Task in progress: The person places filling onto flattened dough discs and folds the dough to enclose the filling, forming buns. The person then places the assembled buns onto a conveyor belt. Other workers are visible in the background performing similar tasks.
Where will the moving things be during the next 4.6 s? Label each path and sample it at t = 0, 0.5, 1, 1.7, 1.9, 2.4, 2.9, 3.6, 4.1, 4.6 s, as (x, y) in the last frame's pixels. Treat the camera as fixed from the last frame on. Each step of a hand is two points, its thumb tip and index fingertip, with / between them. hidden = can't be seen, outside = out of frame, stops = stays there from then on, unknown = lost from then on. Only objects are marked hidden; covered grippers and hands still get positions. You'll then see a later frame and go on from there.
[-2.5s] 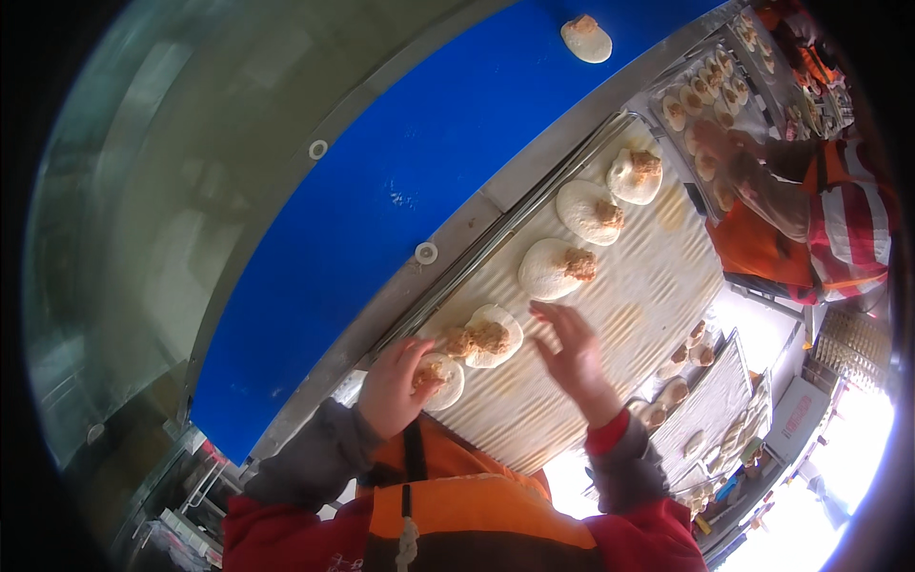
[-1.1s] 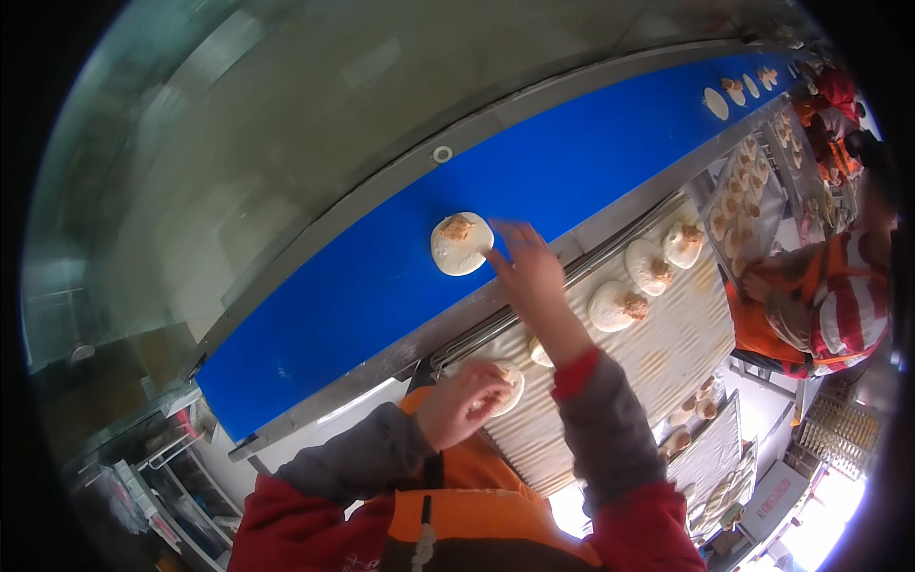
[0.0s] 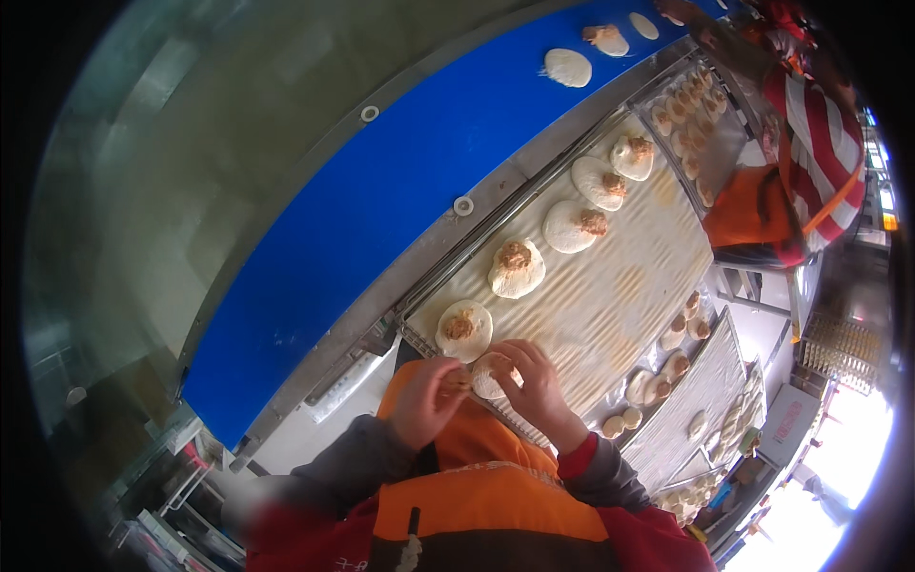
flat dough disc: (568, 67) (568, 67) (568, 67) (328, 263) (307, 298) (350, 352) (499, 367) (571, 282) stops
dough disc with filling: (609, 40) (609, 40) (609, 40) (377, 184) (340, 218) (531, 283) (550, 325) (531, 325) stops
dough disc with filling: hidden hidden (590, 24) (590, 24) (590, 24) (590, 24) (590, 24) (376, 203) (302, 289) (251, 352)
lump of meat filling: (590, 33) (590, 33) (590, 33) hidden hidden hidden (545, 311) (529, 307) stops
left hand: (461, 392)/(461, 367) (473, 339)/(460, 310) (432, 262)/(414, 238) (334, 270)/(311, 254) (303, 312)/(285, 293) (311, 350)/(321, 333) (482, 376)/(493, 346) (391, 199)/(370, 177) (302, 285)/(288, 276) (254, 345)/(240, 340)
right hand: (490, 379)/(488, 348) (534, 288)/(544, 275) (503, 234)/(514, 223) (374, 196)/(384, 178) (349, 243)/(351, 226) (504, 266)/(499, 248) (532, 328)/(543, 298) (599, 266)/(602, 255) (597, 306)/(595, 293) (566, 315)/(568, 301)

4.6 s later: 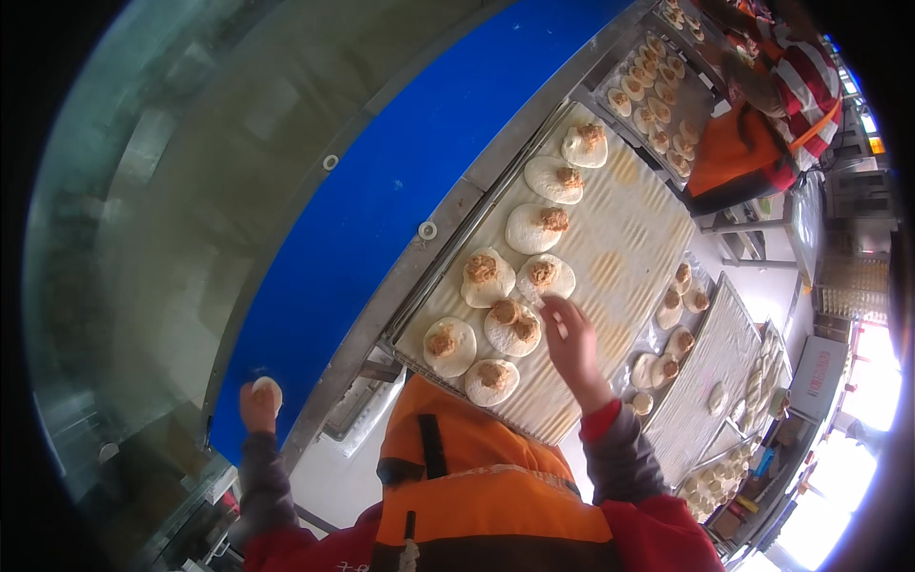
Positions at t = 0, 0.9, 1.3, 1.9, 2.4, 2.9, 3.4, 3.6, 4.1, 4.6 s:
dough disc with filling: (266, 393) (477, 303) (467, 297) stops
oval dough disc with filling: (536, 226) (505, 214) (532, 227) (533, 228) (556, 207) (528, 209) stops
flat dough disc: hidden hidden hidden outside outside outside outside outside outside (510, 63)
left hand: (268, 387)/(256, 385) (490, 319)/(482, 290) (487, 251)/(487, 226) (487, 253)/(482, 243) (492, 259)/(494, 238) (494, 244)/(496, 229) (536, 177)/(529, 163) (541, 175)/(536, 165) (566, 154)/(558, 149) (492, 92)/(483, 78)
right hand: (545, 314)/(544, 300) (499, 236)/(501, 210) (545, 228)/(546, 208) (541, 234)/(546, 212) (548, 212)/(561, 198) (541, 225)/(558, 204) (550, 181)/(571, 183) (552, 187)/(572, 184) (592, 153)/(598, 143) (598, 120)/(592, 102)

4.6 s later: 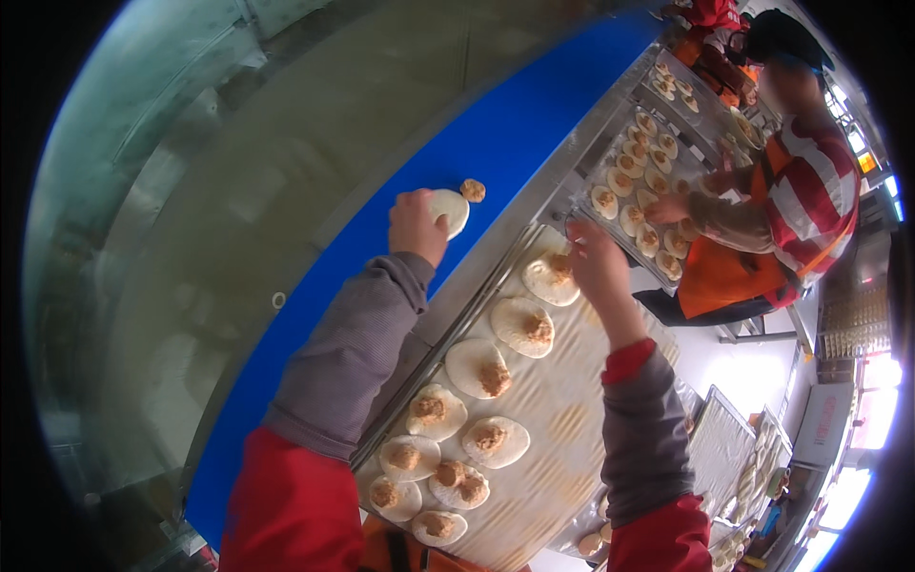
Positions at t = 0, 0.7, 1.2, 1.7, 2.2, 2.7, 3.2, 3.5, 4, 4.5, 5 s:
flat dough disc: (445, 213) (339, 337) (342, 454) (601, 357) (596, 301) stops
lump of meat filling: (473, 190) (374, 308) (361, 435) (600, 352) (598, 294) (605, 298) stops
lump of meat filling: (448, 473) (448, 473) (448, 473) (448, 473) (448, 473) (448, 473) (439, 463) (435, 458) (431, 485) (538, 541) (619, 550)
flat dough disc: (702, 506) (702, 506) (702, 506) (702, 506) (702, 506) (702, 506) (702, 506) (702, 506) (702, 506) (694, 500) (717, 522)
left hand: (450, 219)/(439, 202) (356, 312)/(354, 302) (368, 439)/(383, 415) (589, 374)/(588, 323) (415, 366)/(418, 343) (376, 474)/(381, 458) (447, 474)/(460, 468) (430, 466)/(446, 458) (431, 498)/(438, 475) (538, 548)/(546, 529) (616, 557)/(626, 542)
right hand: (569, 247)/(564, 225) (379, 321)/(366, 292) (383, 434)/(387, 399) (600, 349)/(596, 331) (588, 298)/(600, 279) (532, 445)/(532, 428) (463, 490)/(462, 477) (459, 491)/(465, 470) (681, 505)/(691, 501) (687, 497)/(694, 497) (711, 519)/(712, 515)

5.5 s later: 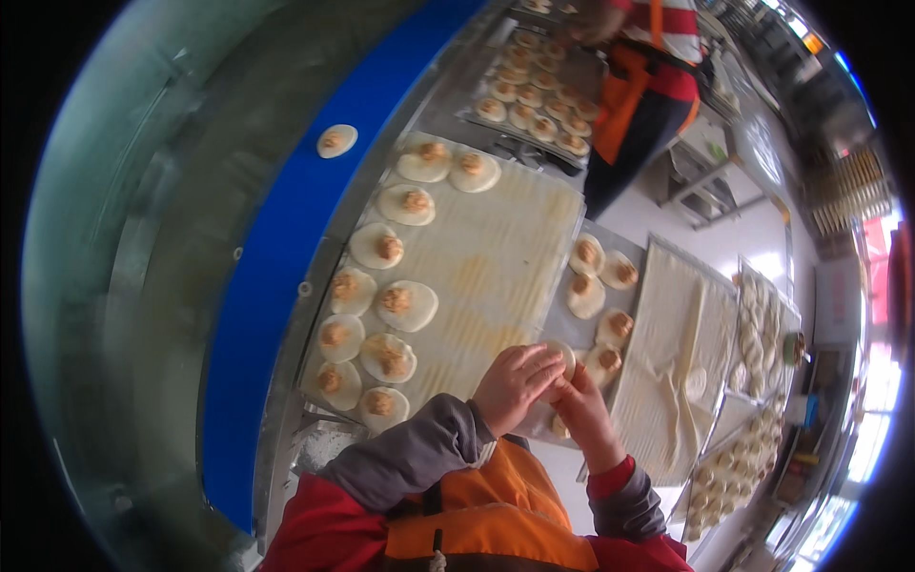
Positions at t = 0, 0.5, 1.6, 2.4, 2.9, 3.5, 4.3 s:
lump of meat filling: (520, 302) (467, 212) (454, 209) stops
flat dough disc: (559, 362) (465, 204) (458, 208) stops
dough disc with filling: (337, 140) (337, 140) (235, 360) (442, 259) stops
dough disc with filling: hidden hidden (294, 6) (294, 6) (294, 6) (333, 94) (239, 169)
left hand: (549, 381)/(565, 357) (307, 284)/(301, 268) (258, 372)/(244, 356) (435, 239)/(433, 212) (364, 185)/(362, 181) (377, 115)/(368, 103) (330, 197)/(327, 189)
right hand: (559, 373)/(553, 356) (474, 206)/(472, 204) (450, 284)/(445, 272) (483, 270)/(485, 257) (499, 292)/(498, 284) (536, 372)/(532, 358) (438, 195)/(436, 187)

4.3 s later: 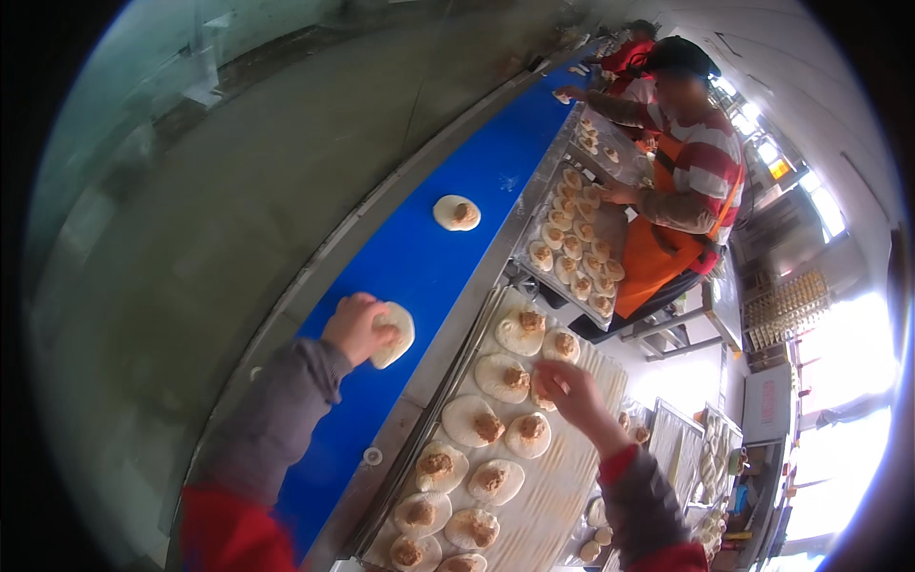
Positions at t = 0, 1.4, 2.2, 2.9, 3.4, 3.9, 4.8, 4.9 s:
dough disc with filling: (389, 333) (259, 559) (513, 534) (622, 401) (618, 383) stops
dough disc with filling: (456, 213) (337, 439) (573, 364) (593, 372) stops
left hand: (394, 332)/(387, 317) (255, 560)/(239, 537) (470, 543)/(464, 516) (594, 447)/(586, 407) (431, 508)/(422, 473) (422, 520)/(426, 499) (327, 510)/(331, 487) (331, 505)/(335, 481)
right hand: (544, 378)/(539, 367) (338, 451)/(339, 410) (575, 358)/(579, 354) (622, 395)/(615, 383) (635, 376)/(646, 362) (619, 532)/(616, 529) (588, 557)/(588, 550) (589, 554)/(589, 547)

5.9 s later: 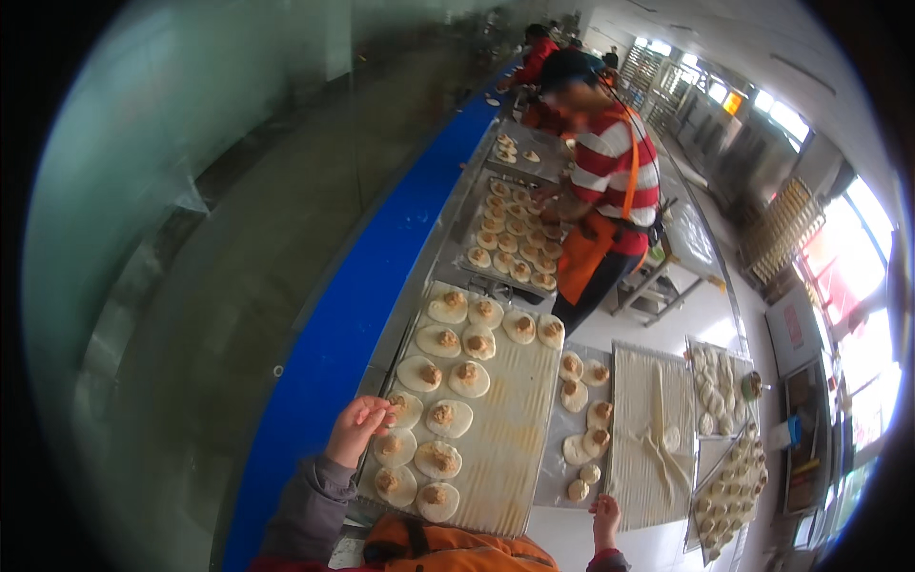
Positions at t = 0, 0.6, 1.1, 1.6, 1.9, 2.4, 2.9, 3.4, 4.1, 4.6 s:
small scrap of filling: hidden (271, 237) (271, 237) (271, 237) (271, 237) (430, 365) (542, 436) hidden hidden hidden
left hand: (380, 410)/(385, 404) (352, 428)/(360, 429) (331, 434)/(336, 427) (351, 389)/(359, 386) (396, 313)/(390, 298) (370, 345)/(371, 343) (495, 463)/(498, 453) (523, 479)/(526, 469) (415, 513)/(417, 506) (393, 496)/(394, 489)
right hand: (602, 500)/(598, 497) (595, 481)/(592, 477) (577, 468)/(570, 465) (578, 475)/(572, 474) (588, 493)/(584, 491) (583, 519)/(580, 514) (514, 469)/(508, 457) (570, 482)/(566, 479) (584, 389)/(586, 384) (582, 361)/(581, 356)

